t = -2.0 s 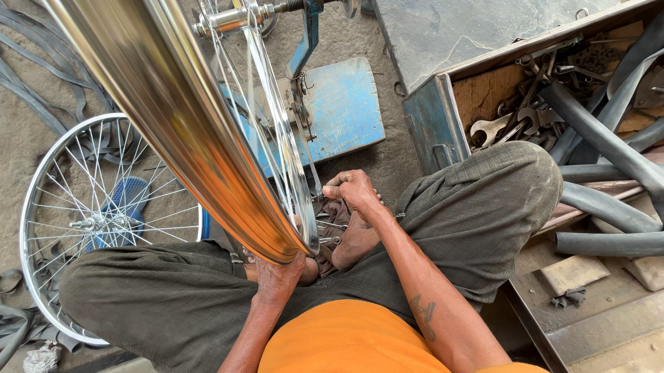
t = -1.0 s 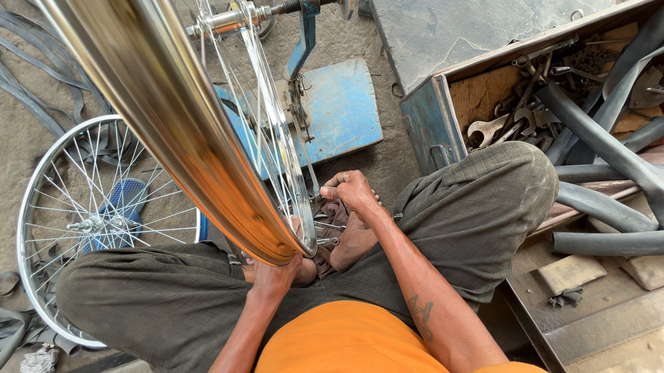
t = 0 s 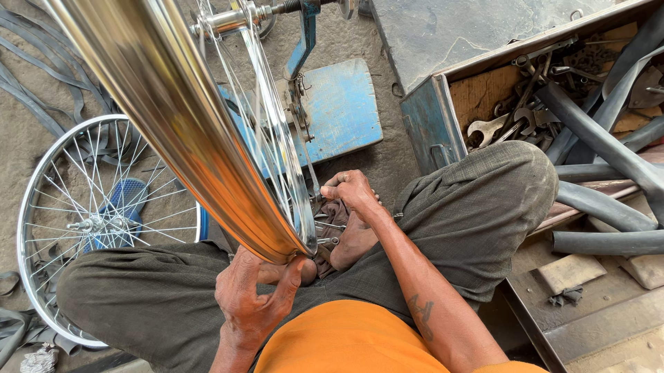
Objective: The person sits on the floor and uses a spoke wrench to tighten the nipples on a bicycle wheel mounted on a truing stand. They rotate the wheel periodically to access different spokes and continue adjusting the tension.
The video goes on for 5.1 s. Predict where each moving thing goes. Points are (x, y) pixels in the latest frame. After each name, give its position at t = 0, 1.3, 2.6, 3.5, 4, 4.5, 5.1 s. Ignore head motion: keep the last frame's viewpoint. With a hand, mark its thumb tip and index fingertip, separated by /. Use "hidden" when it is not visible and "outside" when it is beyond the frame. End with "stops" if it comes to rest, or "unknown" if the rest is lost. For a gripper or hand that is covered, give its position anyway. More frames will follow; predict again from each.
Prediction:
chrome bicycle wheel: (210, 114) (211, 112) (206, 113) (203, 114) (199, 116) (249, 122) (311, 95)
left hand: (301, 262)/(276, 246) (235, 237)/(254, 231) (242, 146)/(267, 141) (276, 171)/(270, 147) (278, 170)/(268, 149) (267, 167)/(278, 159) (277, 180)/(269, 155)

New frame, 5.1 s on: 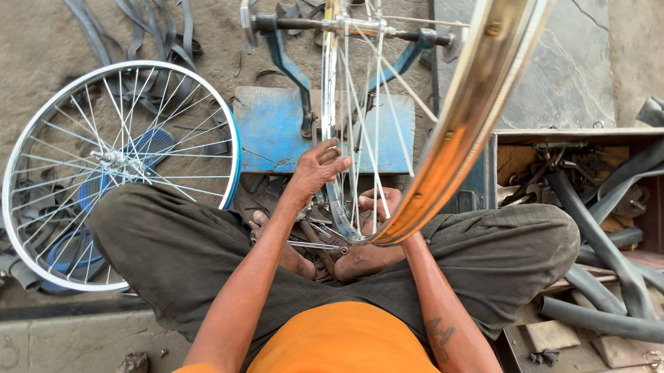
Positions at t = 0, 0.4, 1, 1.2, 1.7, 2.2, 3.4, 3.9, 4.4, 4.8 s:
chrome bicycle wheel: (405, 104) (423, 103) (420, 100) (423, 99) (423, 101) (425, 99) (420, 96) stops
small ring-shaped spoke wrench: hidden hidden (343, 188) (343, 188) (343, 191) (342, 205) (349, 207) (345, 207) stops
left hand: (348, 163)/(333, 140) (346, 166)/(335, 143) (347, 168)/(336, 142) (347, 170)/(337, 143) (349, 168)/(338, 144) (354, 166)/(337, 143) (346, 198)/(353, 187) (348, 194)/(353, 187) (352, 199)/(352, 185) (349, 197)/(350, 192)
right hand: (361, 199)/(363, 198) (392, 186)/(390, 181) (353, 189)/(352, 177) (354, 188)/(354, 175) (353, 187)/(349, 177) (350, 204)/(350, 196) (355, 203)/(356, 190) (350, 207)/(353, 199) (341, 211)/(348, 200) (348, 205)/(350, 201)

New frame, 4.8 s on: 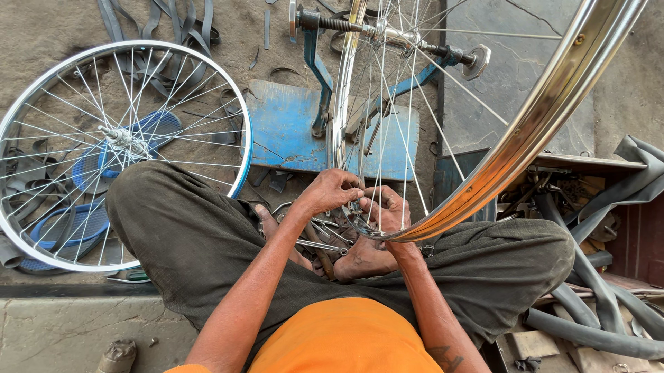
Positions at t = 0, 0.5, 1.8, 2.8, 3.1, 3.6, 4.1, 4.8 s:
small ring-shaped spoke wrench: (355, 206) hidden hidden (359, 189) (355, 192) stops
left hand: (361, 194)/(360, 190) (364, 195)/(353, 194) (366, 203)/(362, 178) (373, 168)/(360, 152) stops
right hand: (362, 200)/(362, 197) (361, 195)/(357, 193) (352, 214)/(358, 195) (360, 194)/(362, 185) (356, 198)/(360, 186) (351, 201)/(354, 189) stops

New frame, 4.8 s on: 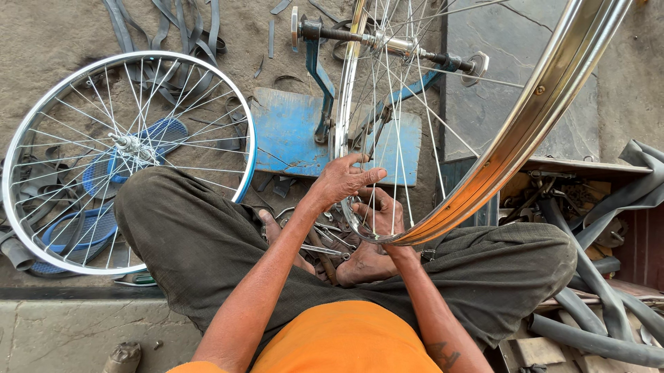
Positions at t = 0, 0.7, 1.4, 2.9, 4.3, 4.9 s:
chrome bicycle wheel: (438, 113) (438, 111) (442, 115) (437, 122) (369, 116) (385, 101)
small ring-shaped spoke wrench: (356, 201) (384, 196) (395, 209) (392, 210) hidden hidden
left hand: (379, 175)/(367, 161) (378, 174)/(364, 156) (362, 141)/(346, 129) (320, 161)/(344, 179) (326, 210)/(327, 221) (326, 208)/(335, 210)
right hand: (354, 208)/(357, 194) (392, 193)/(393, 188) (403, 207)/(405, 200) (402, 209)/(400, 199) (369, 237)/(363, 232) (374, 230)/(370, 225)

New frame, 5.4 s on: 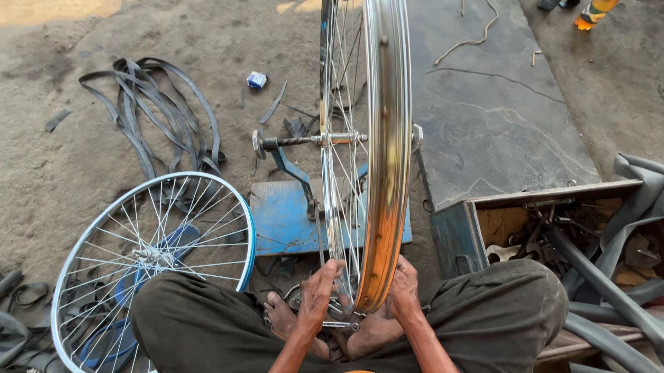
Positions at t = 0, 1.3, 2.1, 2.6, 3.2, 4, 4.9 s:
chrome bicycle wheel: (365, 140) (352, 151) (368, 162) (360, 154) (298, 161) (292, 159) (270, 155)
left hand: (326, 264)/(341, 262) (346, 254)/(337, 241) (349, 225)/(352, 202) (364, 233)/(363, 215) (319, 303)/(319, 292) (328, 293)/(324, 279) (293, 286)/(278, 279)
right hand: (384, 262)/(379, 259) (395, 283)/(389, 280) (372, 253)/(373, 254) (356, 265)/(358, 257) stops

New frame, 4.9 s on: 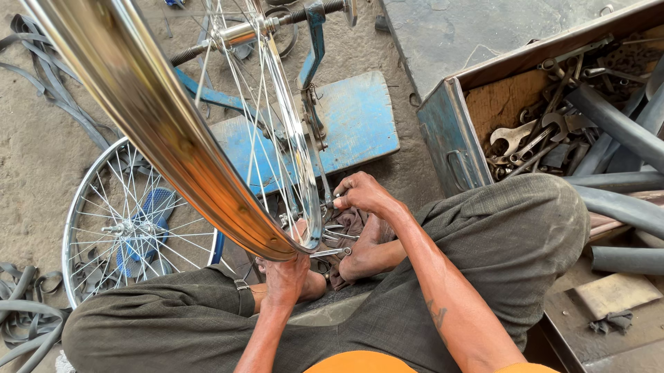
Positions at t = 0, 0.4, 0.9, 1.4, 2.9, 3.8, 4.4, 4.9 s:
left hand: (287, 241)/(267, 241) (277, 261)/(264, 246) (274, 250)/(257, 237) (295, 253)/(293, 242) (281, 265)/(276, 250) (308, 243)/(306, 228) (286, 251)/(277, 242) (299, 255)/(294, 241)

